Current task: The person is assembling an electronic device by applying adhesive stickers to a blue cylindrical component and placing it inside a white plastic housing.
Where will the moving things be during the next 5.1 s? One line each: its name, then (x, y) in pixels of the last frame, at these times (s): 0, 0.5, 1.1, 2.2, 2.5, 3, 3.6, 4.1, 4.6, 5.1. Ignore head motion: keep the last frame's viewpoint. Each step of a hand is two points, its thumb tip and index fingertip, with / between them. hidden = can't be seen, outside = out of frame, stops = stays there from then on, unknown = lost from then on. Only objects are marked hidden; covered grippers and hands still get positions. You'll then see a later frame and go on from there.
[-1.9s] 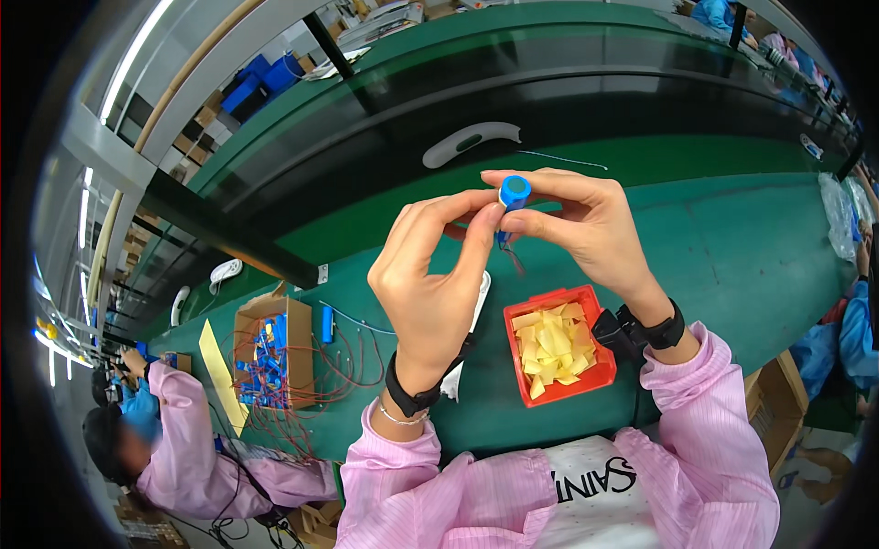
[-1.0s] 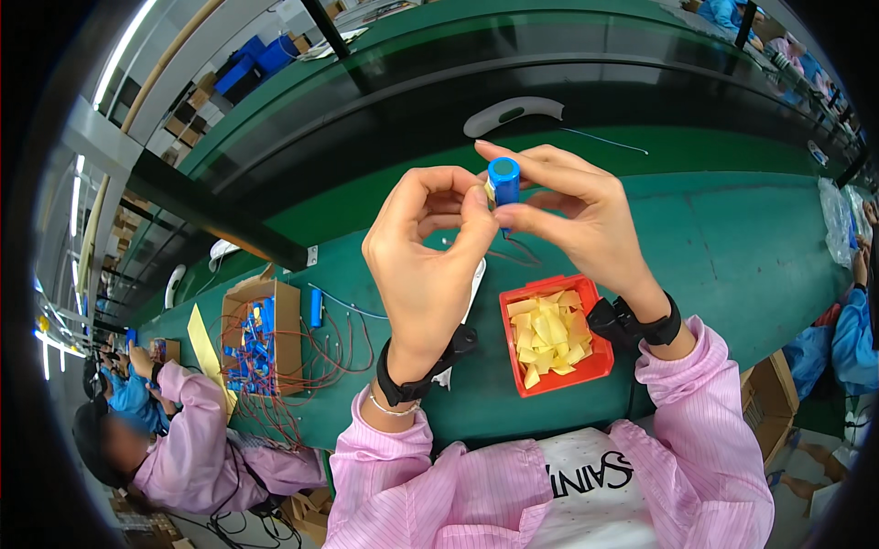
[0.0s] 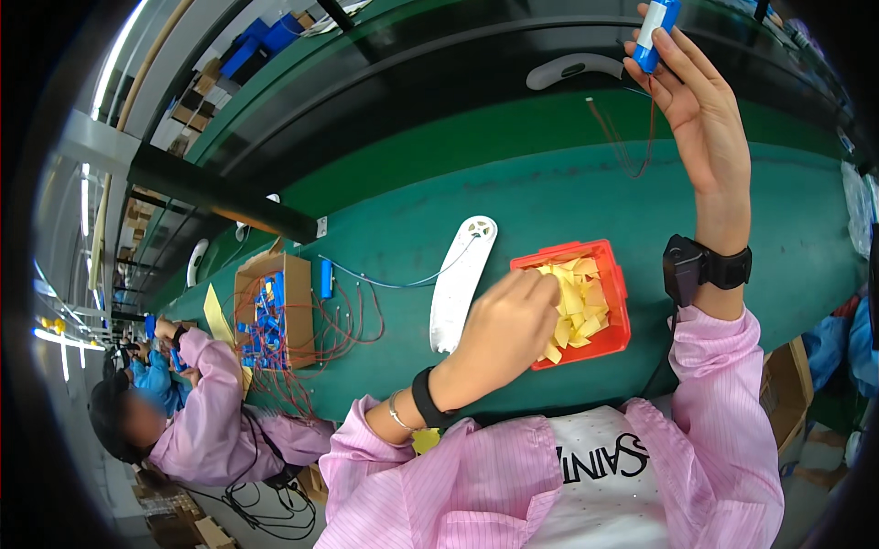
blue cylindrical battery with wires: (655, 32) (613, 52) (650, 52) (532, 97) (497, 89) (543, 105) (539, 88) hidden hidden hidden
blue cylindrical battery with wires: (325, 279) (325, 279) (325, 279) (325, 279) (325, 279) (325, 279) (325, 279) (325, 279) (325, 279) (415, 132)
curved white plastic housing: (459, 281) (482, 261) (493, 115) (530, 69) (506, 59) (559, 91) (569, 78) (453, 84) (522, 45) (522, 45)
left hand: (542, 297)/(543, 291) (448, 209)/(461, 225) (435, 92)/(492, 82) (468, 92)/(504, 64) (479, 84)/(510, 64) (478, 78)/(505, 72) (528, 80)/(524, 80) (491, 86)/(494, 82) (388, 274)/(385, 266) (330, 192)/(323, 194)
right hand: (669, 40)/(651, 22) (627, 64)/(599, 40) (660, 78)/(645, 32) (524, 127)/(526, 109) (497, 128)/(517, 137) (536, 109)/(543, 62) (563, 74)/(574, 42) (669, 49)/(652, 24) (728, 41)/(698, 17) outside

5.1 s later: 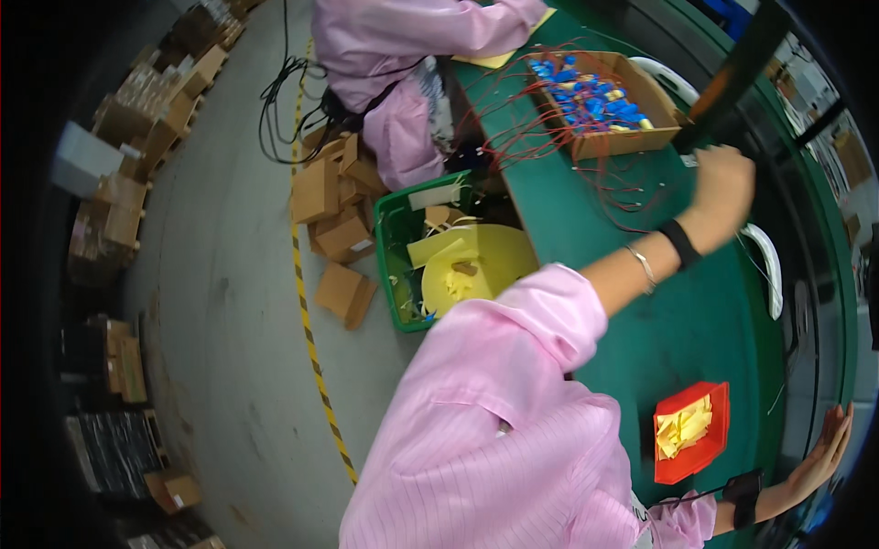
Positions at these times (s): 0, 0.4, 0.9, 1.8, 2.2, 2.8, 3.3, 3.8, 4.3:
blue cylindrical battery with wires: (823, 317) hidden (840, 427) (807, 490) (794, 504) (796, 528) hidden (825, 471) (844, 424)
curved white plastic housing: (769, 268) (769, 268) (769, 268) (769, 268) (769, 268) (769, 268) (770, 404) (818, 427) (836, 415)
left hand: (741, 187)/(740, 180) (851, 407)/(853, 396) (836, 418)/(836, 412) (818, 424)/(815, 418) (806, 430)/(803, 431) (723, 434)/(718, 432) (771, 409)/(776, 391) (828, 424)/(817, 433) (831, 407)/(826, 413)
right hand: (845, 429)/(850, 406) (842, 425)/(843, 411) (820, 434)/(831, 425) (798, 452)/(815, 453) (792, 467)/(804, 452) (789, 529)/(797, 517) unknown

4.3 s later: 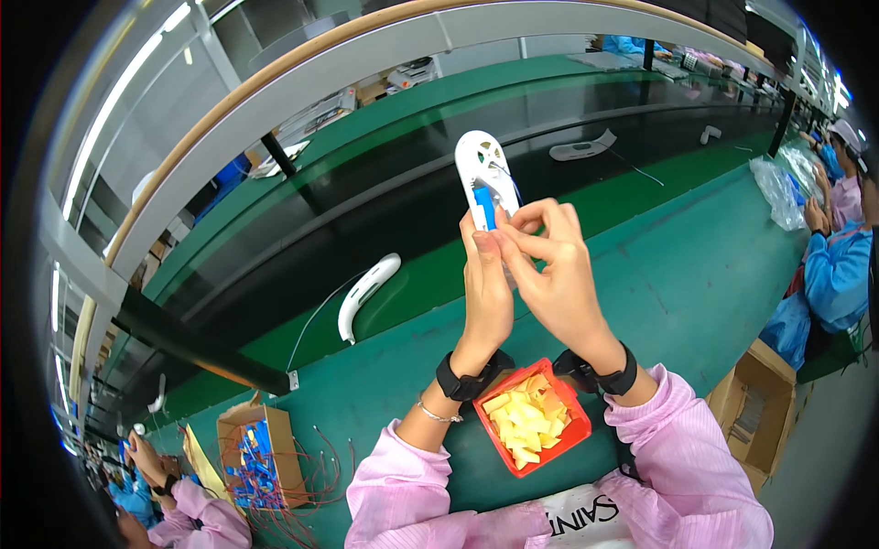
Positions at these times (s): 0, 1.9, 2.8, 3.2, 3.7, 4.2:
blue cylindrical battery with wires: (485, 210) (496, 253) hidden hidden (539, 245) (539, 245)
blue cylindrical battery with wires: hidden hidden hidden (209, 368) (412, 288) (415, 303)
curved white plastic housing: (489, 199) (498, 231) hidden hidden (549, 233) (549, 233)
curved white plastic housing: (363, 291) (426, 439) stops
yellow sticker backing paper: hidden hidden hidden hidden (403, 293) (407, 312)
left hand: (472, 234)/(494, 206) (426, 463)/(409, 466) (275, 407)/(276, 400) (221, 386)/(199, 365) (401, 314)/(385, 286) (396, 317)/(393, 303)
right hand: (502, 240)/(500, 225) (520, 235)/(506, 231) (501, 261)/(487, 261) (472, 270)/(456, 265) (432, 323)/(412, 276) (428, 333)/(410, 293)

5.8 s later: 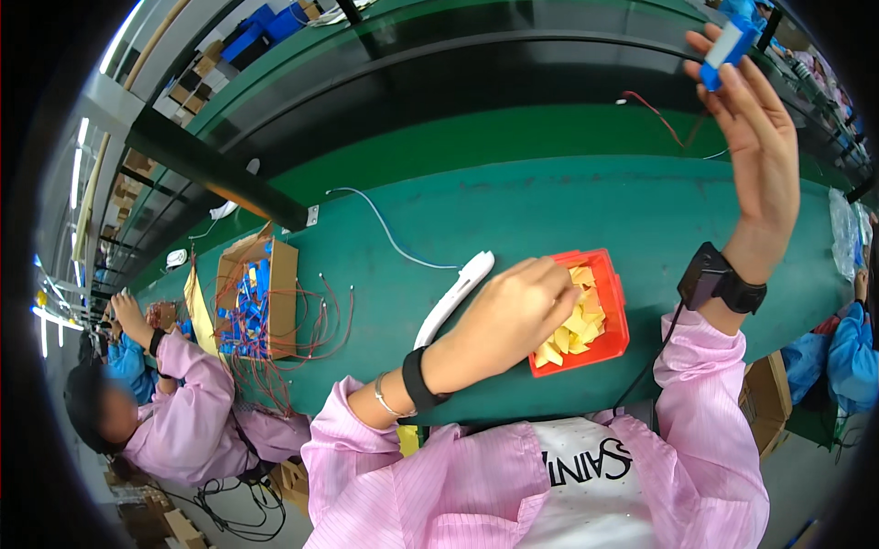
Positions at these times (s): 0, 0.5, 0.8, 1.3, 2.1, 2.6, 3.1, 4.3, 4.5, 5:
blue cylindrical battery with wires: (727, 52) (731, 52) (722, 49) (557, 112) (525, 139) (512, 146) (505, 130) hidden hidden hidden
curved white plastic housing: (450, 298) (464, 320) (466, 285) (513, 144) (515, 118) (503, 119) (503, 96) (526, 80) (519, 78) (574, 67)
left hand: (568, 296)/(556, 291) (463, 302)/(437, 311) (459, 265)/(454, 260) (470, 87)/(521, 85) (453, 88)/(504, 71) (440, 90)/(486, 71) (425, 68)/(483, 41) (526, 71)/(529, 71) (535, 84)/(541, 86) (260, 275)/(249, 266)
right hand: (734, 74)/(710, 38) (730, 67)/(720, 32) (726, 70)/(716, 36) (575, 149)/(563, 97) (546, 164)/(544, 137) (533, 169)/(529, 141) (526, 172)/(515, 137) (679, 65)/(656, 45) (661, 66)/(635, 52) (650, 71)/(624, 65)

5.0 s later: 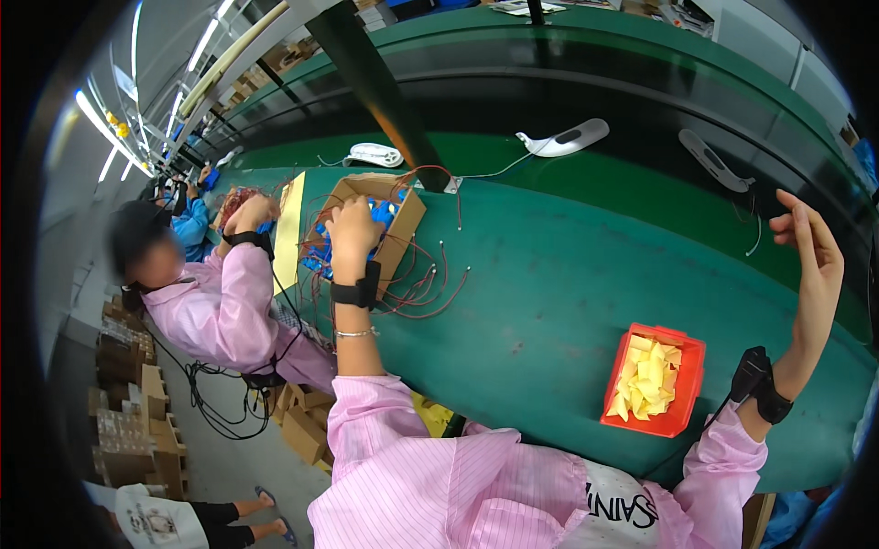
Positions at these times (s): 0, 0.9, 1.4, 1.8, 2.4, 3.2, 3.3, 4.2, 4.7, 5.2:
blue cylindrical battery with wires: hidden (708, 202) (715, 203) (715, 197) (842, 221) hidden hidden (724, 195) (720, 200) (735, 223)
curved white plastic housing: (566, 140) (566, 140) (566, 140) (566, 140) (566, 140) (728, 187) (720, 182) (816, 199) (845, 212) (848, 263)
yellow sticker backing paper: hidden (722, 198) (721, 200) (705, 224) (681, 258) hidden hidden hidden hidden hidden
left hand: (378, 216)/(372, 202) (700, 249)/(704, 253) (721, 192)/(719, 181) (719, 193)/(713, 187) (668, 250)/(669, 255) (713, 202)/(700, 168) (705, 203)/(695, 172) (723, 212)/(730, 180) (725, 220)/(733, 190) (751, 243)/(751, 224)
right hand: (799, 212)/(781, 195) (742, 206)/(698, 196) (726, 218)/(723, 195) (726, 222)/(732, 196) (846, 235)/(838, 208) unknown

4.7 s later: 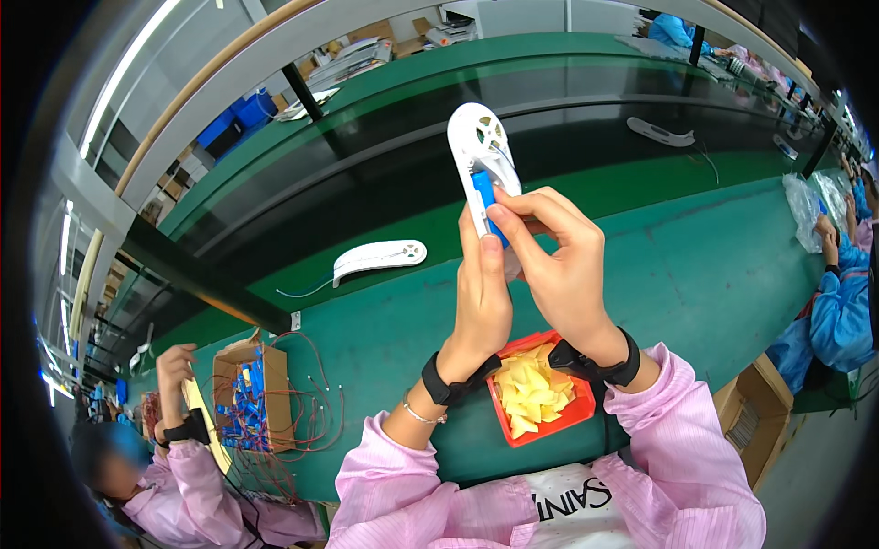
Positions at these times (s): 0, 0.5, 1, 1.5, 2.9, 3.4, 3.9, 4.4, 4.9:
blue cylindrical battery with wires: (489, 206) (512, 214) (569, 179) (611, 154) stops
blue cylindrical battery with wires: hidden hidden hidden hidden (529, 177) (516, 201) (509, 204) (651, 120) (740, 135)
curved white plastic housing: (488, 178) (556, 206) (445, 167) (616, 159) stops
yellow sticker backing paper: hidden hidden hidden hidden (526, 177) (504, 200) (492, 203) (517, 331) hidden
left hand: (483, 232)/(493, 190) (526, 229)/(525, 207) (481, 154)/(487, 157) (253, 332)/(249, 340) (493, 222)/(506, 243) (493, 206)/(489, 197) (489, 202)/(483, 197) (505, 314)/(503, 320) (593, 164)/(581, 167)
right hand: (498, 221)/(501, 202) (526, 194)/(518, 162) (640, 128)/(619, 102) (647, 133)/(625, 113) (533, 194)/(520, 165) (517, 232)/(514, 203) (512, 232)/(510, 210) (666, 128)/(639, 118) (751, 140)/(743, 127)

